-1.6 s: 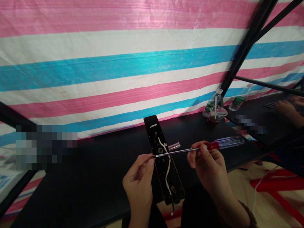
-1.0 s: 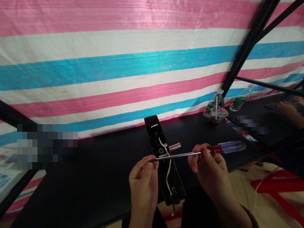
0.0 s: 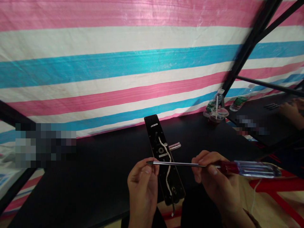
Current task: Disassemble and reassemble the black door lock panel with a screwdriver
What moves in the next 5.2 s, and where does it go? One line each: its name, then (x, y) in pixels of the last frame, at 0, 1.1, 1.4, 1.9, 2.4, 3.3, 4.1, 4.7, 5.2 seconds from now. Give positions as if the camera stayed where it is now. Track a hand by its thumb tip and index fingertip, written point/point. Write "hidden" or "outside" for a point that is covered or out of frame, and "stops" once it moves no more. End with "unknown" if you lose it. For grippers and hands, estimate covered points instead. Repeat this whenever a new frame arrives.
screwdriver with red and purple handle: (214, 167) (180, 149) (177, 150) (169, 145) (159, 140) (155, 138) (156, 137) (157, 139) (156, 136)
left hand: (150, 166)/(148, 162) (158, 160)/(154, 154) (158, 161)/(153, 154) (159, 161)/(154, 153) (159, 161)/(154, 153) (159, 161)/(154, 154) (159, 158)/(153, 151) stops
right hand: (209, 167)/(202, 167) (172, 150)/(169, 151) (169, 151)/(166, 152) (162, 147)/(158, 150) (152, 144)/(155, 150) (149, 144)/(149, 148) (152, 143)/(148, 145) (150, 144)/(153, 146) (150, 143)/(151, 146)

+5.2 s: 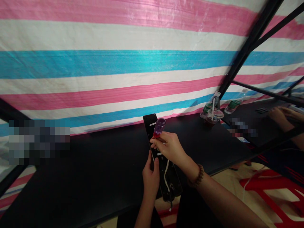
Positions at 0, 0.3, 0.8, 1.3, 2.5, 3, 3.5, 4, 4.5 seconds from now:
screwdriver with red and purple handle: (156, 134) (167, 138) (206, 164) (208, 166) (210, 148) (170, 104) (163, 102) (158, 101) (158, 100)
left hand: (157, 157)/(152, 149) (147, 162)/(144, 156) (136, 164)/(135, 166) (157, 174)/(152, 173) unknown
right hand: (150, 140)/(151, 144) (156, 142)/(156, 144) (193, 161)/(186, 159) (195, 166)/(187, 167) (198, 154)/(190, 156) (163, 105)/(161, 110) (156, 105)/(157, 110) (151, 105)/(154, 106) (151, 105)/(155, 104)

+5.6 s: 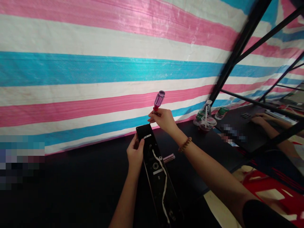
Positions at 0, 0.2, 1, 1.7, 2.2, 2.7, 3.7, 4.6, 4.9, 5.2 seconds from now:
screwdriver with red and purple handle: (155, 110) (153, 109) (178, 142) (179, 148) stops
left hand: (144, 138)/(137, 133) (144, 138)/(137, 133) (138, 140)/(144, 140) (136, 133)/(148, 131) (136, 134)/(147, 132) (140, 135)/(145, 135) (141, 136)/(137, 132) (140, 134)/(144, 133) (140, 135)/(148, 135) (140, 135)/(149, 136)
right hand: (147, 114)/(149, 116) (145, 114)/(148, 116) (178, 143)/(178, 147) (149, 131)/(144, 134) (151, 132)/(144, 138) (149, 133)/(146, 138) (149, 135)/(148, 131) (152, 132)/(147, 135) stops

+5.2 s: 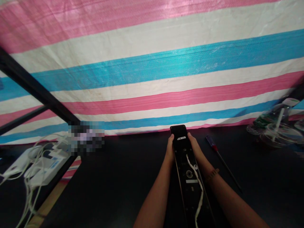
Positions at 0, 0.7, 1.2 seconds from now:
left hand: (174, 133)/(183, 135) (174, 132)/(173, 131) (174, 133)/(171, 130)
right hand: (187, 133)/(179, 136) (185, 133)/(180, 136) (184, 133)/(181, 130)

